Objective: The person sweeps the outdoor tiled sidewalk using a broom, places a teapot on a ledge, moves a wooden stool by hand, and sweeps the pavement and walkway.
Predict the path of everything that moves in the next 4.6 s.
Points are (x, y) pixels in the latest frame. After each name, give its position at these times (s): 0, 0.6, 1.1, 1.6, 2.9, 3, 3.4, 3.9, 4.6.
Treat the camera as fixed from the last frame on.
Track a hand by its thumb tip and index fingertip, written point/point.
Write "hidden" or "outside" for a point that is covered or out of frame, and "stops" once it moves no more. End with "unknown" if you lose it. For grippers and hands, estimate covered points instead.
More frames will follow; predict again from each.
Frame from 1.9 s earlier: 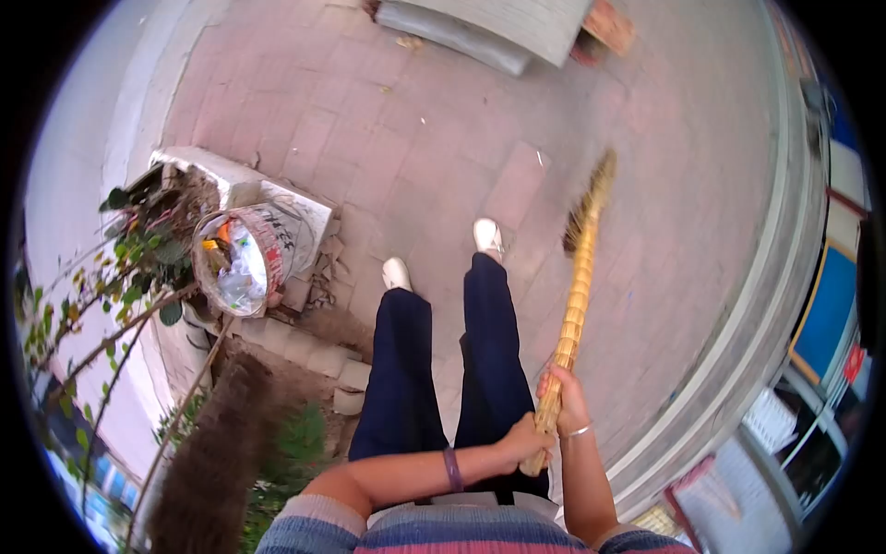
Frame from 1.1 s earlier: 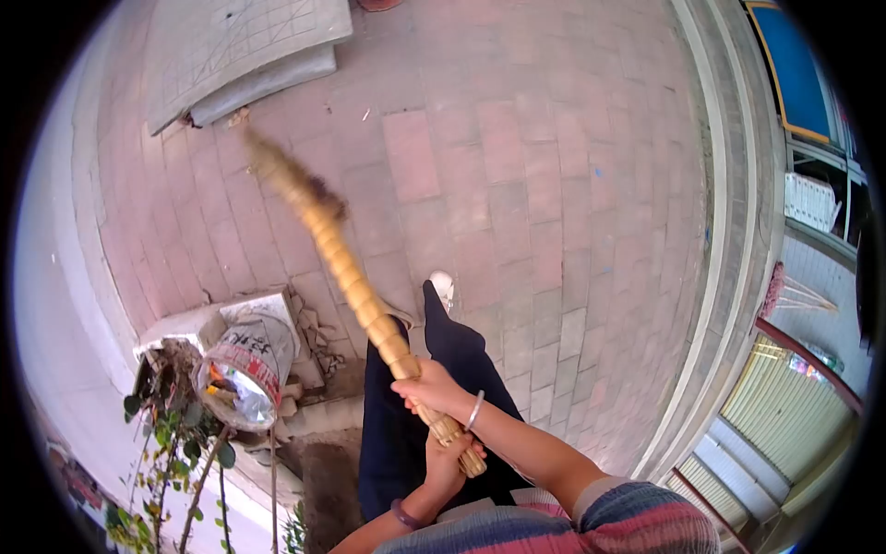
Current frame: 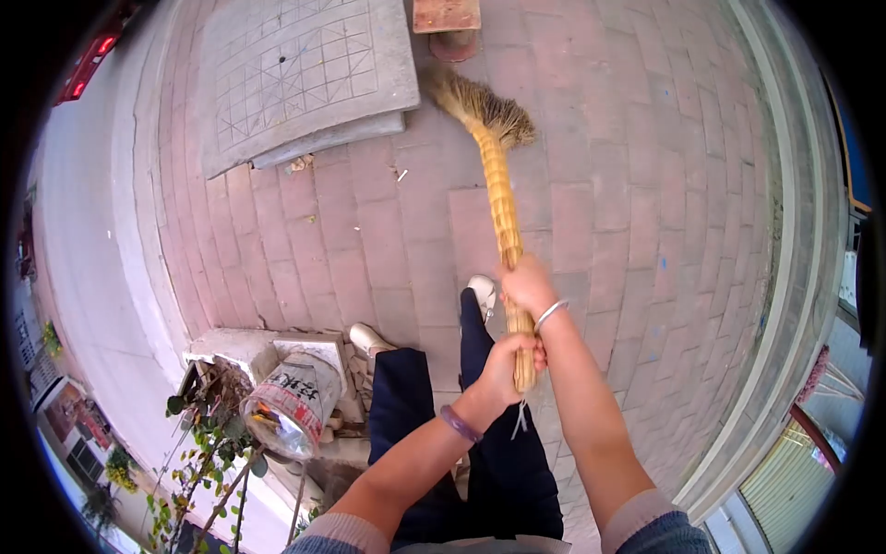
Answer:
straw broom: (501, 201) (312, 296) (235, 319) (200, 337) (185, 305) (188, 306) (153, 301) (204, 354) (139, 298)
left hand: (532, 348)/(537, 349) (306, 411)/(310, 404) (280, 443)/(281, 433) (239, 415)/(240, 407) (198, 399)/(206, 393) (193, 386)/(202, 382) (164, 323)/(175, 326) (106, 304)/(117, 282) (121, 261)/(123, 254)
right hand: (497, 266)/(503, 278) (307, 344)/(311, 351) (251, 384)/(259, 386) (218, 373)/(226, 378) (203, 349)/(211, 356) (205, 340)/(211, 348) (161, 318)/(167, 316) (168, 332)/(178, 324) (142, 277)/(144, 273)

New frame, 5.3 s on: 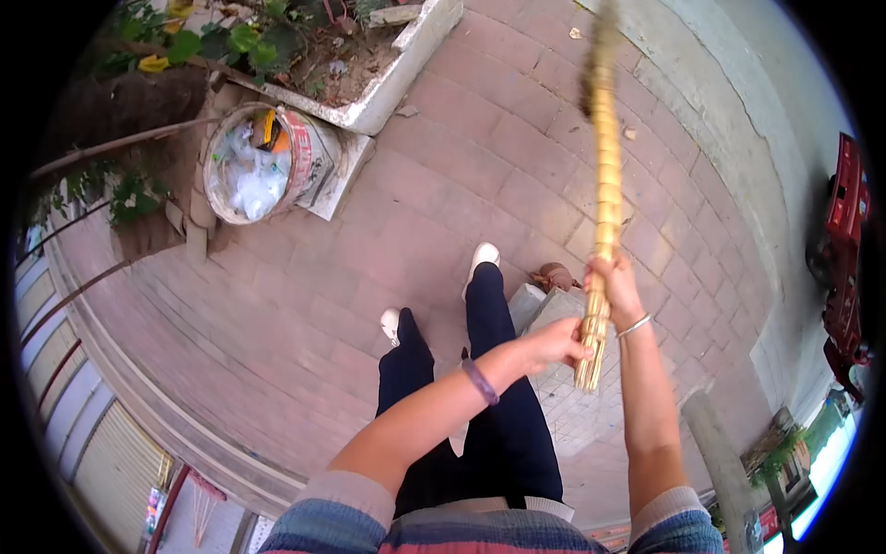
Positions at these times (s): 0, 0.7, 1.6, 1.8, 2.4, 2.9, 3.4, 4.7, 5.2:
straw broom: (608, 187) (475, 96) (711, 55) (733, 75) (646, 142) (686, 143) (647, 384) (741, 342) (698, 268)
left hand: (594, 351)/(599, 339) (559, 219)/(568, 221) (720, 116)/(708, 123) (724, 108)/(716, 106) (651, 41)/(639, 37) (646, 32)/(640, 33) (707, 283)/(693, 276) (741, 306)/(738, 302) (716, 232)/(714, 229)
right hand: (592, 256)/(592, 260) (505, 152)/(506, 159) (691, 70)/(689, 83) (710, 67)/(705, 75) (627, 82)/(624, 75) (671, 67)/(661, 75) (673, 332)/(669, 325) (750, 320)/(741, 307) (544, 263)/(534, 267)

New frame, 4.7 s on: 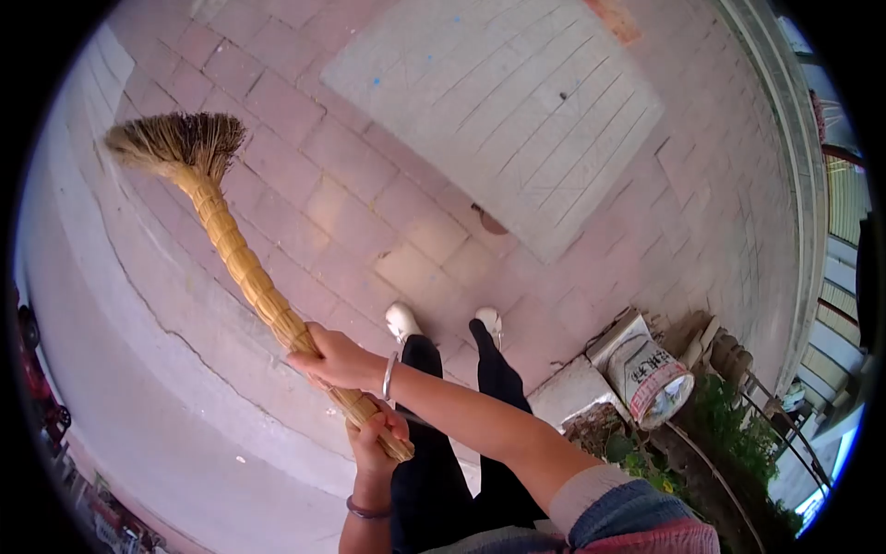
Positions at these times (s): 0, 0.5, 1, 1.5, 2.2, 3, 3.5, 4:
straw broom: (242, 263) (323, 279) (336, 279) (344, 279) (296, 299) (100, 331) hidden hidden
brown clay teapot: (491, 220) (491, 220) (496, 225) (470, 242) (562, 341) (599, 225) hidden hidden
left hand: (379, 413)/(379, 408) (383, 403)/(384, 402) (402, 392)/(402, 389) (411, 389)/(409, 387) (401, 493)/(395, 486) (267, 549)/(268, 544) unknown
right hand: (292, 359)/(302, 346) (517, 260)/(524, 252) (517, 238)/(520, 234) (481, 264)/(482, 266) (576, 382)/(571, 383) (621, 374)/(603, 376) unknown

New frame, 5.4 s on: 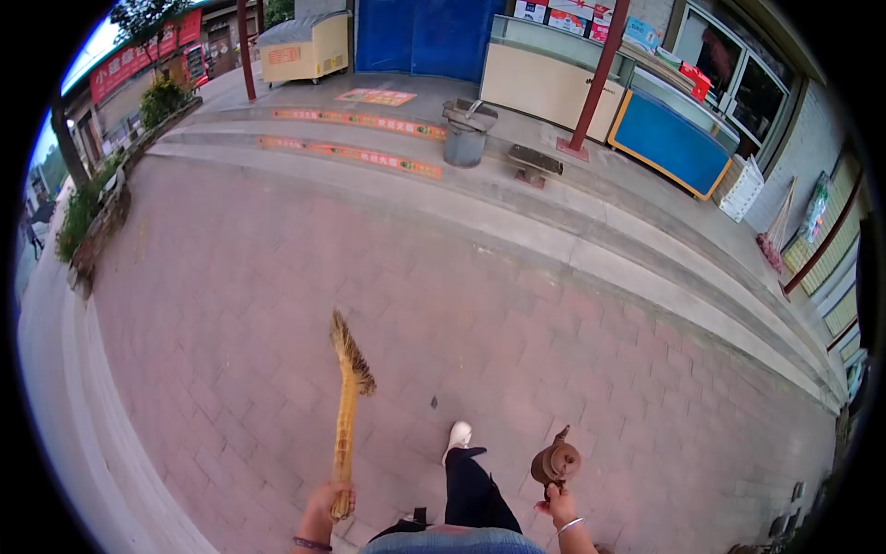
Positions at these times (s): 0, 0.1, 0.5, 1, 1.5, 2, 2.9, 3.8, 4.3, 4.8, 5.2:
straw broom: (345, 411) (348, 380) (334, 297) (300, 217) (328, 143) (340, 115) (360, 95) (374, 93) (373, 95) (372, 97) (364, 97)
brown clay teapot: (556, 464) (549, 426) (501, 270) (442, 179) (411, 122) (410, 84) (457, 99) (467, 107) stops
left hand: (347, 485)/(347, 488) (347, 451)/(348, 455) (336, 344)/(339, 349) (308, 235)/(309, 239) (327, 149)/(328, 150) (338, 117)/(339, 116) (358, 86)/(360, 88) (373, 81)/(375, 84) (373, 83)/(375, 86) stops
right hand: (550, 484)/(545, 491) (545, 451)/(542, 458) (505, 293)/(506, 305) (445, 192)/(447, 201) (413, 132)/(414, 140) (411, 92)/(410, 97) (454, 104)/(452, 108) (464, 111)/(463, 115) (466, 116)/(466, 120) (465, 113)/(465, 119) (407, 64)/(405, 64)

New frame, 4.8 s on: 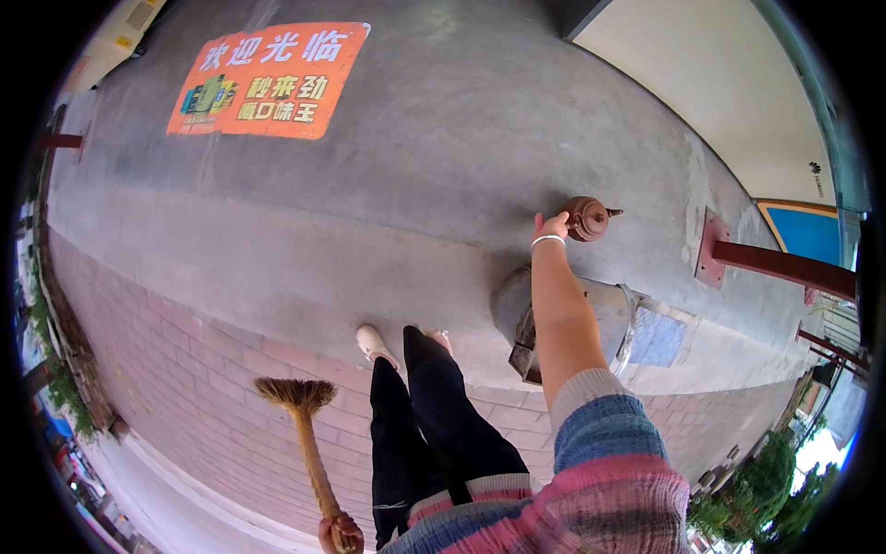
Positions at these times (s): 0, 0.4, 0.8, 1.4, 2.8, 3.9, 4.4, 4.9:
straw broom: (309, 452) (301, 476) (343, 522) (365, 514) (501, 537) (583, 540) (598, 528) (604, 537)
left hand: (327, 521)/(336, 516) (339, 530)/(349, 529) (391, 551)/(396, 548) (405, 545)/(408, 545) (482, 546)/(482, 545) (567, 551)/(570, 547) (606, 530)/(606, 526) (602, 539)/(603, 538)
right hand: (563, 214)/(556, 217) (308, 336)/(293, 323) outside (386, 513)/(391, 514) (499, 536)/(498, 532) (579, 541)/(577, 539) (605, 527)/(605, 525) (604, 535)/(605, 533)

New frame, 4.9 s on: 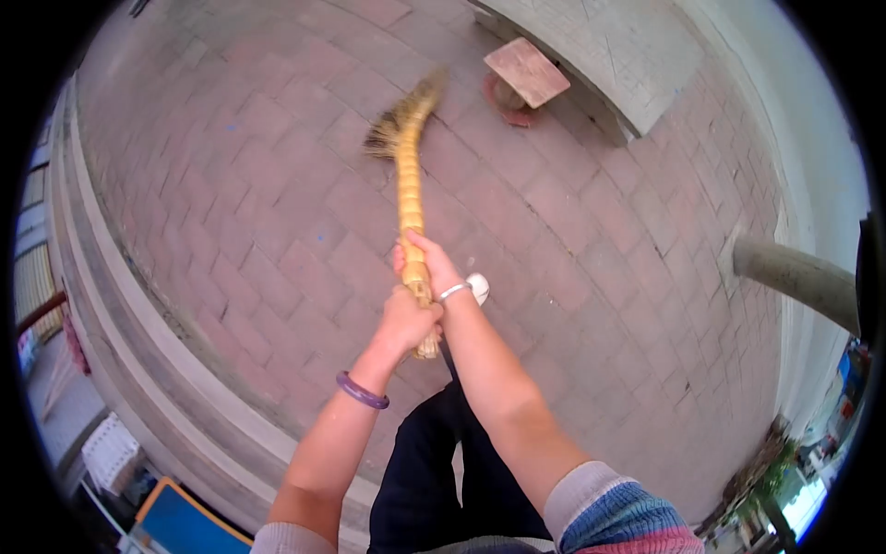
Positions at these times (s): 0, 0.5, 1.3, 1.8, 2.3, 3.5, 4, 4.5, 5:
straw broom: (410, 208) (587, 267) (565, 207) (571, 210) (508, 96) (625, 212) (617, 225) (607, 192) (703, 264)
small wooden stool: (523, 78) (523, 78) (530, 83) (554, 109) (377, 12) (406, 38) (565, 81) stops
left hand: (441, 319)/(436, 320) (525, 403)/(500, 398) (516, 62)/(506, 66) (540, 98)/(535, 96) (338, 19)/(333, 16) (355, 34)/(349, 29) (529, 68)/(527, 68) (515, 68)/(508, 67) (618, 213)/(602, 219)
right hand: (413, 239)/(407, 253) (541, 327)/(530, 325) (544, 248)/(523, 249) (555, 250)/(534, 250) (502, 142)/(490, 147) (617, 248)/(602, 248) (607, 272)/(593, 271) (622, 250)/(601, 248) (682, 293)/(677, 297)

